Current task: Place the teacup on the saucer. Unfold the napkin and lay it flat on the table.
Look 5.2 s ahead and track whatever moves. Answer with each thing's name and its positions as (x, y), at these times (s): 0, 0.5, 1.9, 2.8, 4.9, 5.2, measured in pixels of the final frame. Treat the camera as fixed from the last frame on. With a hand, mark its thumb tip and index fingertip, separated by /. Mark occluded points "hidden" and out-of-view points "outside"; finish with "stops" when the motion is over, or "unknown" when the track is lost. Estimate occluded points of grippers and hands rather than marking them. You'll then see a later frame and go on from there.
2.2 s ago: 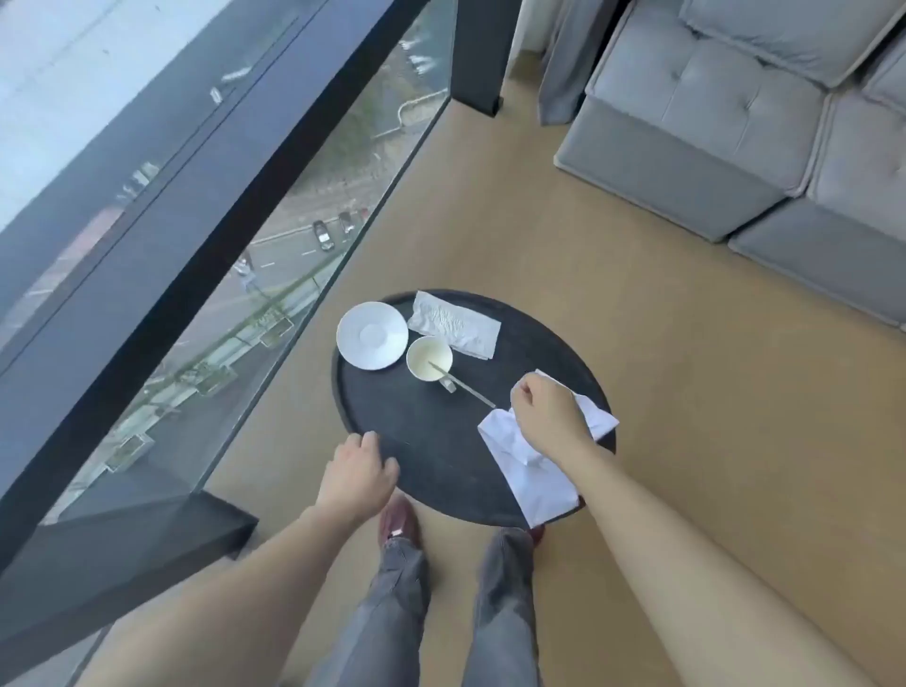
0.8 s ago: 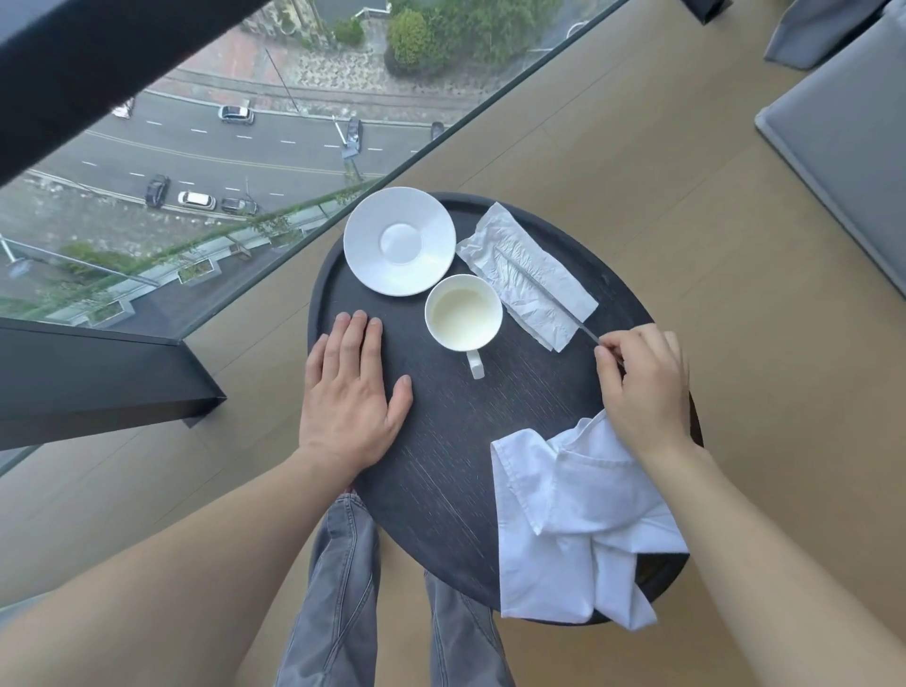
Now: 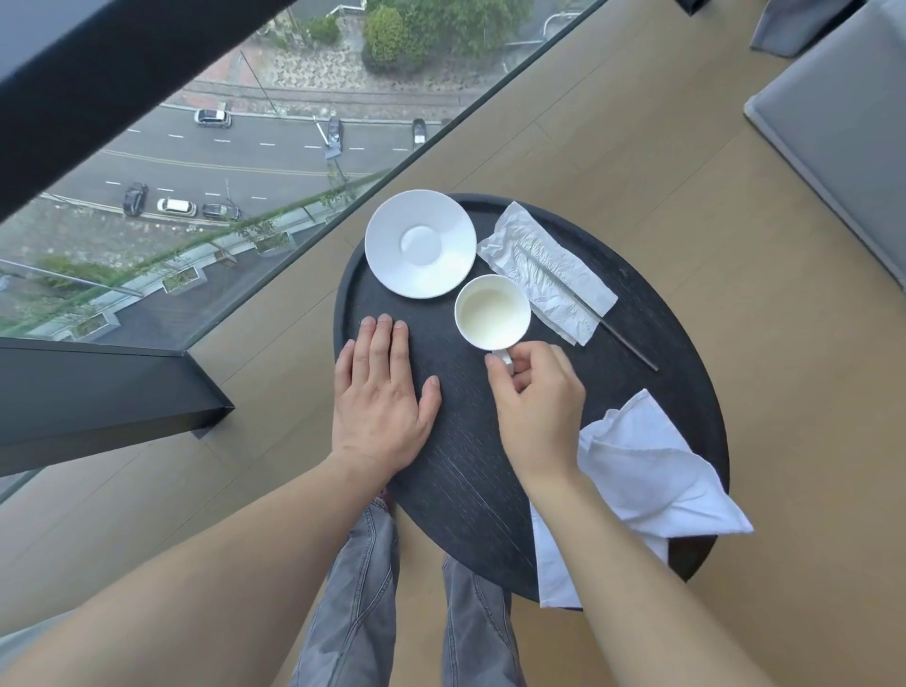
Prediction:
white teacup: (493, 313) (499, 294) (420, 226) stops
white cloth napkin: (640, 489) (640, 489) (640, 489) (629, 513) (765, 618) (573, 529)
left hand: (427, 374)/(388, 325) (428, 376)/(388, 324) (432, 375)/(392, 312) (628, 456)/(612, 437) (69, 548)/(135, 519) (290, 574)/(317, 586)
right hand: (493, 357)/(505, 363) (515, 338)/(523, 342) (448, 296)/(469, 274) (703, 477)/(705, 463) outside (804, 604)/(783, 613)

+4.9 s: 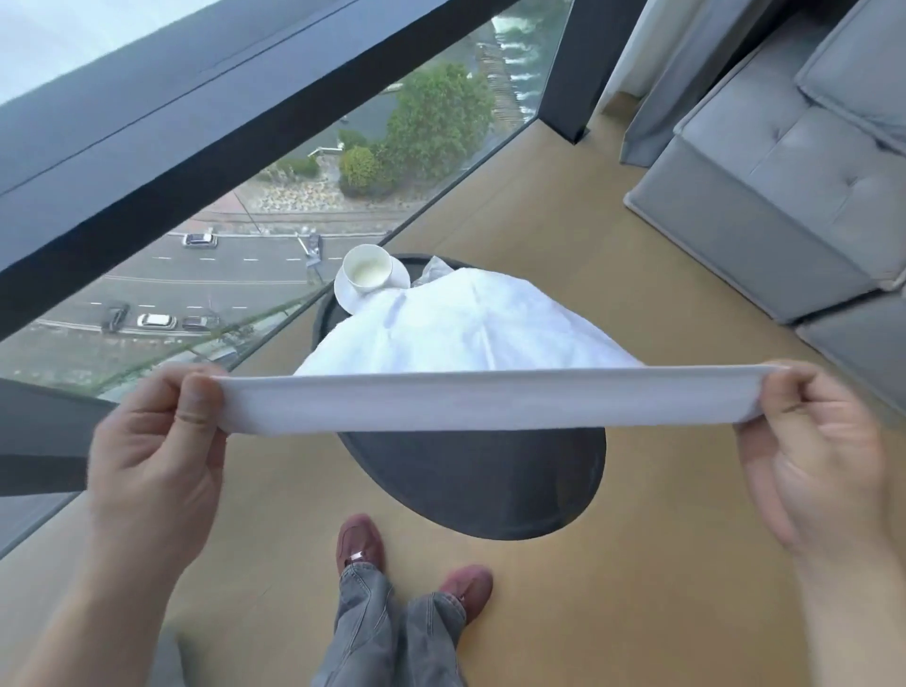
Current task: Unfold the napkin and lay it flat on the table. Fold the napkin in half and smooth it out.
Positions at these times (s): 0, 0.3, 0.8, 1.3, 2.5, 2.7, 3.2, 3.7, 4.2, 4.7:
white cloth napkin: (478, 347) (459, 414) (460, 416) (461, 404) (462, 405) (473, 407) (506, 413) (504, 402) (452, 399) (441, 402)
left hand: (178, 386)/(203, 392) (282, 463)/(300, 483) (327, 369)/(339, 385) (340, 343)/(342, 362) (427, 423)/(391, 379) (446, 430)/(444, 385) (508, 443)/(504, 398) (568, 340)/(547, 368) (409, 365)/(404, 386) (384, 380)/(387, 377)
right hand: (744, 373)/(730, 382) (628, 474)/(611, 477) (603, 383)/(596, 396) (586, 356)/(584, 376) (542, 416)/(563, 382) (558, 416)/(595, 389) (628, 433)/(625, 447) (544, 407)/(527, 375) (414, 452)/(414, 442) (384, 473)/(393, 450)

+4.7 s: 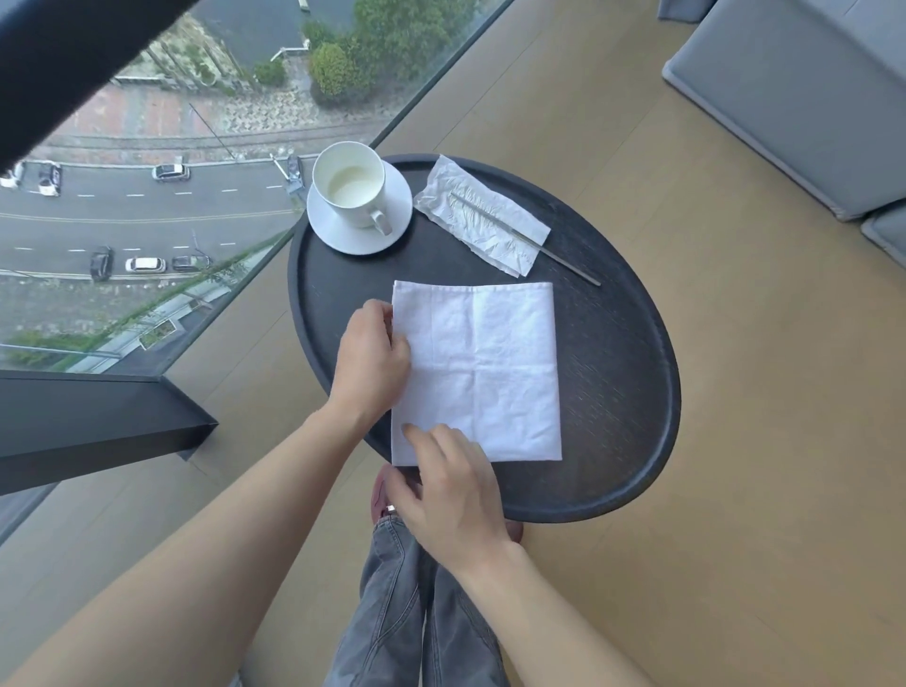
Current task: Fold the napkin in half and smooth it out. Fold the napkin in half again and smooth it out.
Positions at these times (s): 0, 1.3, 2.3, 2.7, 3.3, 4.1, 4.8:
white cloth napkin: (476, 371) (475, 376) (564, 229) (479, 396) (473, 388) (480, 390) (491, 392)
left hand: (390, 336)/(394, 332) (485, 291)/(474, 286) (443, 195)/(447, 218) (401, 386)/(412, 403) (394, 340)/(385, 369) (468, 409)/(447, 349) (486, 418)/(471, 353)
right hand: (404, 461)/(412, 429) (546, 291)/(546, 288) (701, 223)/(697, 237) (572, 401)/(573, 416) (548, 352)/(558, 364) (508, 404)/(529, 351) (552, 409)/(552, 398)

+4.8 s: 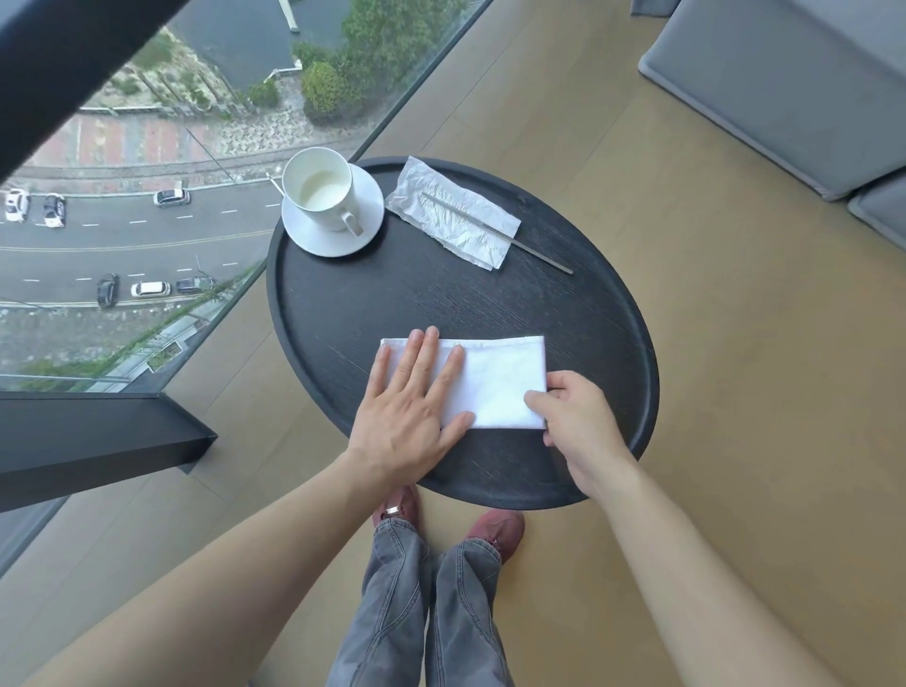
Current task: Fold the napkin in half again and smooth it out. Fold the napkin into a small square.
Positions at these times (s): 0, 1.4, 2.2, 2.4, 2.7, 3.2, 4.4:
white cloth napkin: (470, 382) (494, 380) (480, 396) (483, 404) (470, 369) (412, 304) (414, 274)
left hand: (466, 408)/(450, 346) (483, 397)/(470, 339) (472, 367)/(469, 346) (475, 379)/(466, 348) (453, 353)/(438, 345) (383, 287)/(403, 287) (397, 299)/(408, 247)
right hand: (530, 396)/(530, 385) (508, 389)/(510, 341) (489, 375)/(501, 334) (485, 386)/(503, 357) (498, 348)/(504, 349) (443, 309)/(446, 293) (410, 307)/(445, 272)

